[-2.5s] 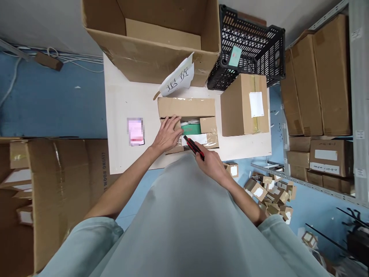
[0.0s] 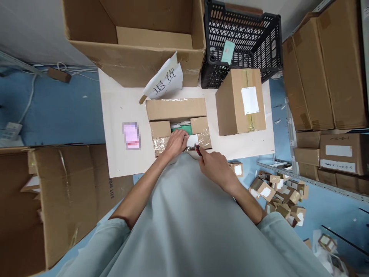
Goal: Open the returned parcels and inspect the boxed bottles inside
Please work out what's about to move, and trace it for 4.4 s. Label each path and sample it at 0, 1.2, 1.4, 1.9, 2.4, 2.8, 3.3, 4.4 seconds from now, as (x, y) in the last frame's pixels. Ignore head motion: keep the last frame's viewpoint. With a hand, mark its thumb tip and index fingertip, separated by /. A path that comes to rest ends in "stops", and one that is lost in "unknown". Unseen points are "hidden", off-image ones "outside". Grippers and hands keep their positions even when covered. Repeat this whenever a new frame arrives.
taped cardboard parcel with open flap and narrow white label: (178, 126) (181, 131) (182, 134) (182, 136) (182, 136) (182, 136) (183, 135) (187, 133)
red and black utility knife: (198, 151) (217, 150) (217, 135) (219, 141) stops
green and white bottle box: (183, 129) (183, 129) (183, 129) (183, 129) (183, 129) (183, 129) (196, 141) (197, 120)
left hand: (188, 136)/(188, 140) (187, 147)/(187, 148) (185, 151)/(187, 151) (184, 158)/(187, 154) (182, 157)/(187, 152) (185, 146)/(189, 141) (187, 146)/(194, 140) (200, 133)/(192, 113)
right hand: (203, 157)/(200, 149) (219, 156)/(217, 144) (219, 148)/(219, 136) (193, 149)/(189, 145) (194, 151)/(194, 151) (200, 153)/(196, 150) (205, 153)/(199, 151) (201, 150)/(216, 122)

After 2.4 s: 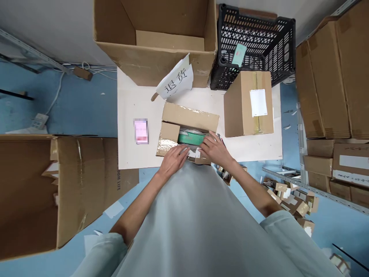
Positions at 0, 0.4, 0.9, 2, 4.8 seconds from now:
green and white bottle box: (191, 138) (191, 138) (202, 140) (209, 117) (242, 147)
left hand: (187, 154)/(192, 149) (191, 143)/(195, 139) (193, 144)/(199, 139) (206, 130)/(199, 110) (234, 157)/(242, 145)
right hand: (199, 149)/(199, 149) (205, 151)/(200, 149) (210, 151)/(204, 149) (206, 147)/(222, 121) (246, 152)/(242, 151)

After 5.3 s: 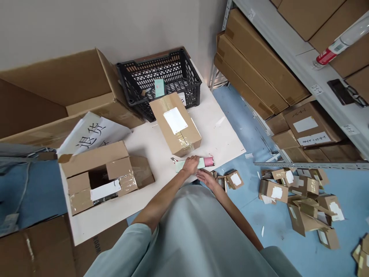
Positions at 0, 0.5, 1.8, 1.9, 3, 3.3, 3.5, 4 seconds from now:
green and white bottle box: (195, 163) (182, 170) (200, 162) (202, 162) (195, 170) stops
pink bottle with steel cap: hidden hidden (126, 155) (140, 157) (168, 168) (164, 158) (168, 159) (169, 163)
left hand: (198, 169)/(199, 160) (184, 166)/(178, 158) (102, 146)/(90, 131) (120, 148)/(108, 132) (142, 154)/(146, 144) (143, 148)/(143, 140) (146, 147)/(147, 140) (130, 149)/(146, 144)
right hand: (197, 168)/(196, 167) (179, 176)/(178, 161) (198, 170)/(191, 156) (199, 168)/(194, 156) (183, 170)/(173, 178) (173, 181)/(182, 153) (177, 173)/(181, 156) (187, 165)/(177, 171)

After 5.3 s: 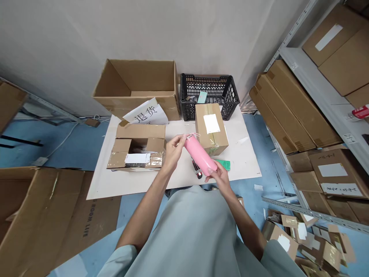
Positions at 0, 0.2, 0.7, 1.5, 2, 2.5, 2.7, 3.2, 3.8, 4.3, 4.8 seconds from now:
green and white bottle box: (221, 165) (221, 165) (217, 164) (211, 172) (213, 169) (213, 175) (211, 172) (202, 165) stops
pink bottle with steel cap: (200, 155) (200, 157) (188, 158) (186, 156) (191, 156) (199, 160) (198, 161) (195, 155) hidden hidden hidden
left hand: (186, 134)/(190, 137) (185, 136)/(190, 138) (175, 148)/(173, 142) (178, 154)/(169, 148) (190, 160)/(179, 148) (190, 163)/(179, 152) (186, 162)/(177, 152) (190, 160)/(184, 150) (197, 161)/(199, 155) (199, 168)/(199, 153) (199, 157)/(202, 144)
right hand: (208, 167)/(206, 161) (212, 163)/(203, 168) (207, 168)/(209, 161) (217, 175)/(211, 163) (215, 174)/(214, 160) (210, 176)/(211, 161) (207, 176)/(209, 160) (202, 171)/(209, 151) (200, 169)/(208, 149) (205, 169)/(210, 148) (205, 168)/(207, 151)

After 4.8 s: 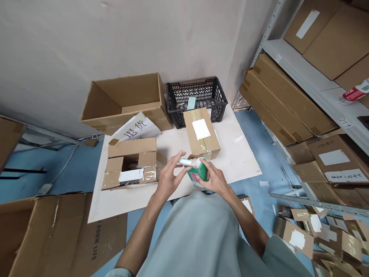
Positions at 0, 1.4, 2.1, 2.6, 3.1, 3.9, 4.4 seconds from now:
taped cardboard parcel with open flap and narrow white label: (132, 164) (132, 164) (132, 164) (132, 164) (133, 165) (157, 174) (219, 204)
green and white bottle box: (197, 171) (192, 168) (193, 139) (184, 97) (178, 105) stops
left hand: (188, 168)/(188, 155) (189, 138)/(192, 143) (186, 111)/(184, 117) (171, 99)/(170, 97) (100, 169)/(97, 167) (121, 186)/(131, 178) (193, 212)/(198, 194)
right hand: (199, 177)/(198, 159) (196, 146)/(189, 146) (198, 143)/(200, 135) (182, 94)/(183, 94) (158, 166)/(163, 162) (160, 199)/(168, 190) unknown

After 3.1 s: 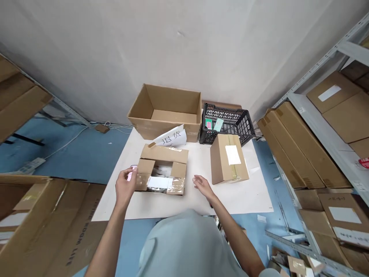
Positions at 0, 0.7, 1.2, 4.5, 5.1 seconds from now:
taped cardboard parcel with open flap and narrow white label: (162, 170) (183, 185) (238, 233) hidden hidden
sealed cardboard parcel with wide white label: (229, 159) (229, 159) (229, 159) (173, 169) (173, 194)
left hand: (140, 168)/(136, 165) (156, 191)/(160, 183) (225, 238)/(224, 219) (159, 188)/(146, 172) (144, 181)/(145, 175)
right hand: (191, 180)/(192, 175) (194, 216)/(197, 207) unknown

